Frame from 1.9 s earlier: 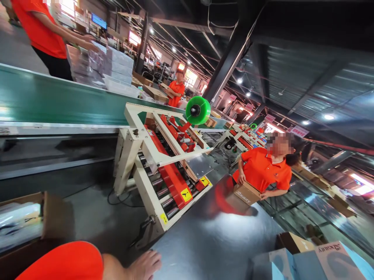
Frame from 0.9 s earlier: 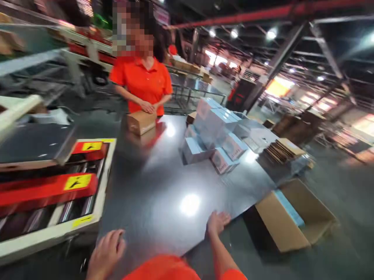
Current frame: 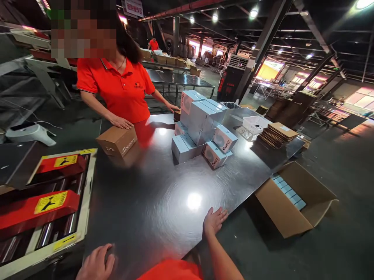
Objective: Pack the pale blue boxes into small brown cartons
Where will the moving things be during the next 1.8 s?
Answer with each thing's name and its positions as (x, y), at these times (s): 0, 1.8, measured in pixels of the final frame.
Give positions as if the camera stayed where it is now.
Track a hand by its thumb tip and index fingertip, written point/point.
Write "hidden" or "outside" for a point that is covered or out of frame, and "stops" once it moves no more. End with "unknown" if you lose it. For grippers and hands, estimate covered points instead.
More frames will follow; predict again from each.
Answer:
pale blue product box: (185, 146) (168, 140)
left hand: (109, 253)/(111, 246) (188, 141)/(180, 140)
right hand: (214, 209)/(222, 208) (198, 135)/(194, 134)

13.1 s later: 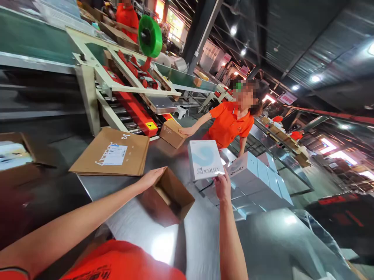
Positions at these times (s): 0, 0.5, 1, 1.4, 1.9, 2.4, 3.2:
pale blue product box: (206, 159) (195, 168) (185, 177) (185, 177) (177, 174) (186, 164) (179, 200)
small brown carton: hidden hidden hidden (173, 200) (172, 202) (175, 201) (183, 196)

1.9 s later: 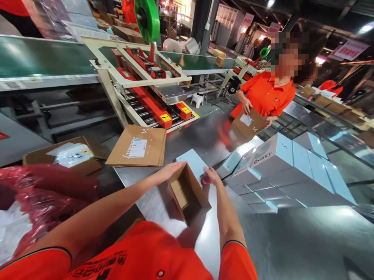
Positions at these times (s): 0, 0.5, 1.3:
pale blue product box: (195, 164) (201, 154) (195, 191)
small brown carton: (188, 193) (192, 191) (200, 187)
left hand: (184, 164)/(188, 163) (184, 162)/(187, 162) (191, 186)/(187, 188)
right hand: (203, 167)/(208, 168) (210, 161)/(212, 159) (208, 194)/(216, 178)

